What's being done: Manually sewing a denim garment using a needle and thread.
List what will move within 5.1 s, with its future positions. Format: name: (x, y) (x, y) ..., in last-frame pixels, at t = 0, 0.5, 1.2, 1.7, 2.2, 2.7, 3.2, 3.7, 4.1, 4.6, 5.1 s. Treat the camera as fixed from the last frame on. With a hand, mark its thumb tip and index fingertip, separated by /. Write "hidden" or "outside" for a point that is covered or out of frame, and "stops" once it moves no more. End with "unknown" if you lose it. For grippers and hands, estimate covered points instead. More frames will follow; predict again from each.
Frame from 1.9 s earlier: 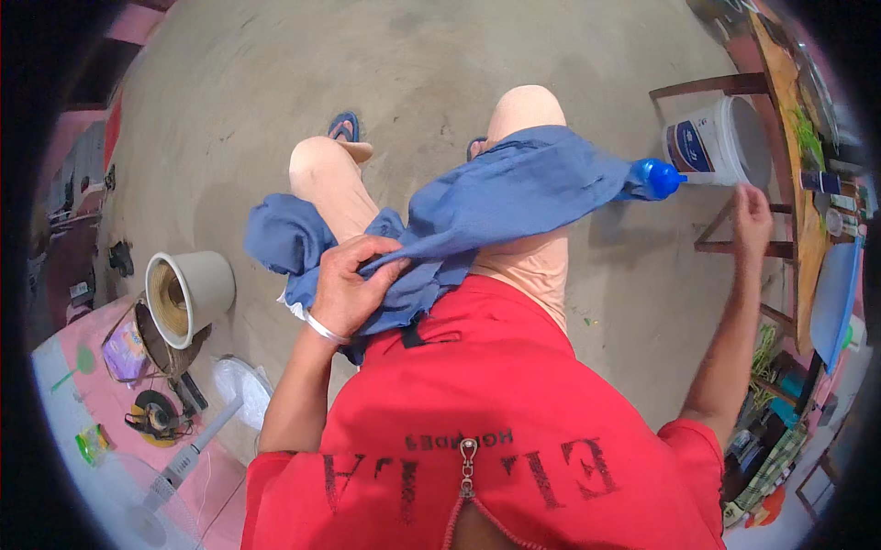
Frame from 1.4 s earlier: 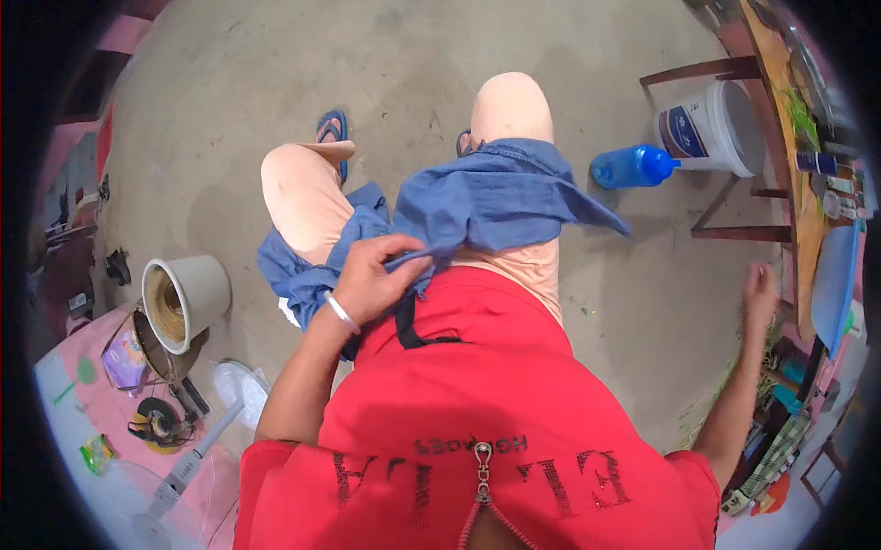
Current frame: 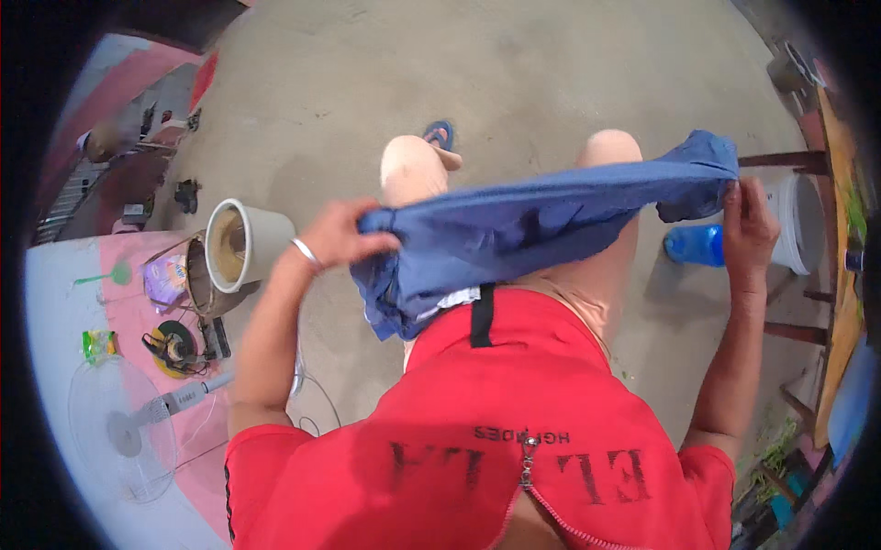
blue denim jeans: (509, 227) (431, 84) (391, 218) (423, 209) (562, 149) (585, 231) (561, 251) (608, 239) (549, 218) (590, 195) (594, 186)
left hand: (389, 239)/(374, 215) (231, 152)/(216, 142) (304, 109)/(318, 111) (418, 162)/(433, 129) outside (559, 253)/(547, 237) (551, 303)/(529, 305) (592, 393)/(630, 361) (623, 274)/(639, 246) (482, 199)/(476, 159) (445, 178)/(465, 156)

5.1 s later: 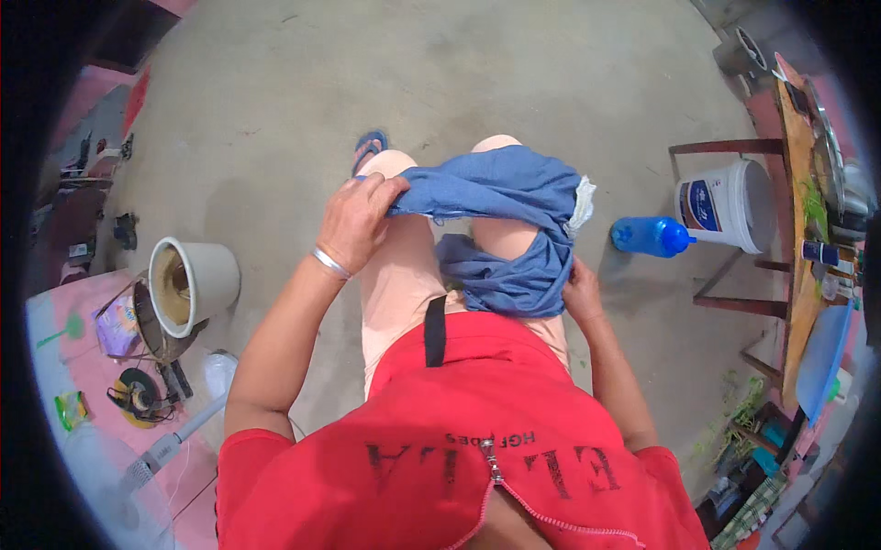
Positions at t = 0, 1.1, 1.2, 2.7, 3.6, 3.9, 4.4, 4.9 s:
blue denim jeans: (537, 199) (470, 218) (465, 218) (477, 256) (488, 237) (496, 255) stops
left hand: (381, 213)/(401, 188) (503, 297)/(499, 279) (500, 306)/(496, 291) (461, 302)/(459, 292) (421, 236)/(423, 224) (428, 260)/(426, 250) (436, 274)/(428, 268) (434, 277)/(423, 271)
right hand: (554, 280)/(563, 255) (691, 269)/(686, 271) (659, 300)/(652, 298) (557, 204)/(553, 177) (611, 179)/(616, 170) (591, 207)/(591, 183) (552, 193)/(540, 162) (550, 205)/(543, 176)

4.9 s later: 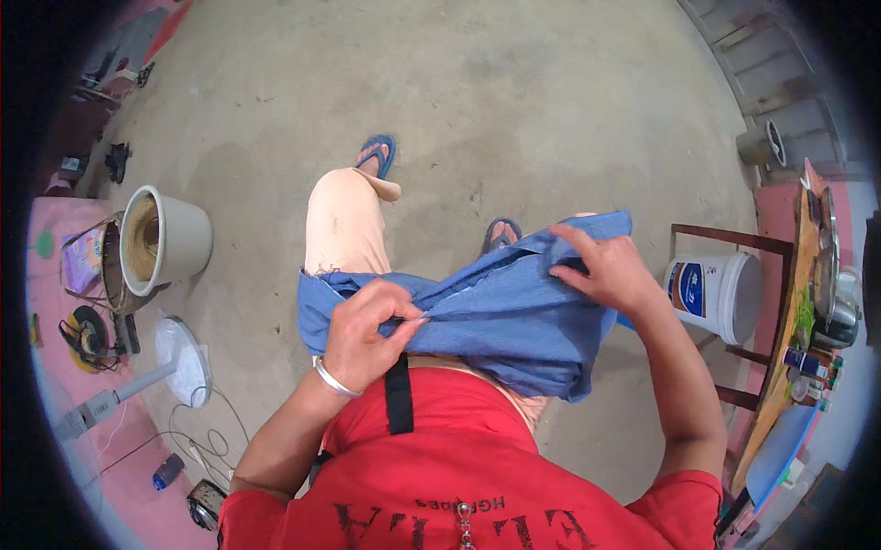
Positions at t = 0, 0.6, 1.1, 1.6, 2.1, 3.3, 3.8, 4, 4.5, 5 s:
blue denim jeans: (489, 309) (489, 308) (535, 288) (457, 472) (480, 346) (518, 353) (520, 359) (517, 357) (521, 371) (510, 383)
left hand: (419, 322)/(409, 314) (412, 325)/(407, 319) (298, 249)/(300, 225) (217, 409)/(202, 367) (419, 347)/(417, 328) (507, 371)/(504, 350) (507, 368)/(500, 354) (507, 360)/(501, 348) (516, 358)/(508, 350) (519, 361)/(516, 349)
right hand: (558, 272)/(558, 239) (566, 259)/(569, 245) (710, 328)/(724, 337) (757, 442)/(789, 450) (573, 379)/(585, 360) (555, 381)/(566, 357) (561, 372)/(566, 359) (564, 360)/(569, 351) (620, 371)/(612, 355) (559, 380)/(563, 373)

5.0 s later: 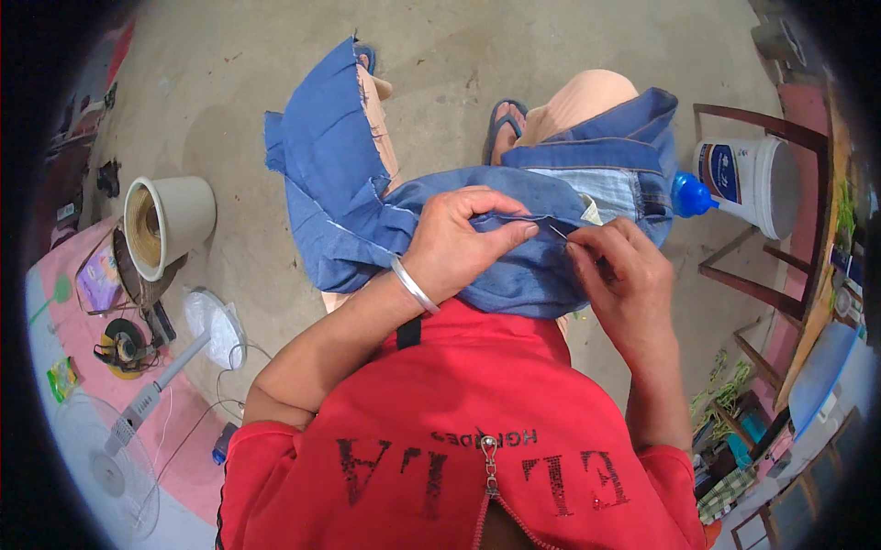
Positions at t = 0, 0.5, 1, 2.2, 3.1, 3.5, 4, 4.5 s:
sewing needle with thread: (559, 232) (550, 214) (549, 209) (547, 220) (535, 215) stops
left hand: (530, 234)/(524, 220) (530, 234)/(525, 221) (527, 218)/(530, 210) (532, 229)/(536, 225) (527, 228)/(524, 220) (517, 212)/(518, 205) stops
right hand: (581, 252)/(584, 243) (563, 228)/(567, 220) (575, 225)/(572, 216) (562, 230)/(556, 227) (550, 220)/(551, 212) (560, 220)/(551, 212) (557, 221)/(548, 215) (551, 220)/(548, 221)

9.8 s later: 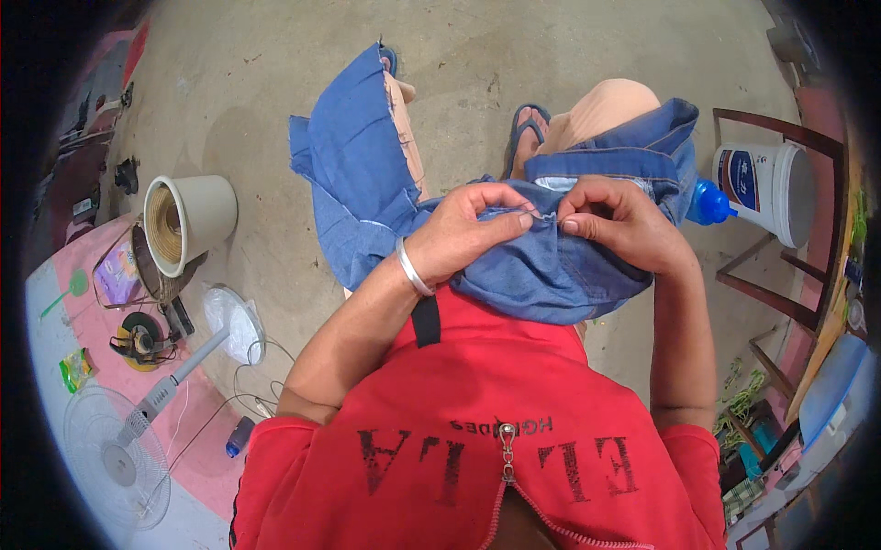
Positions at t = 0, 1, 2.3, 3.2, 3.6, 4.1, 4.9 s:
blue denim jeans: (523, 261) (523, 261) (520, 265) (516, 279) (534, 256) stops
sewing needle with thread: (549, 216) (547, 207) (548, 210) (497, 243) (695, 156) (754, 167) hidden
right hand: (566, 227)/(564, 223) (563, 220)/(563, 213) (558, 218)/(558, 208) (518, 240)/(522, 236) (695, 167)/(679, 155) (756, 178)/(740, 165) (710, 165)/(702, 149)

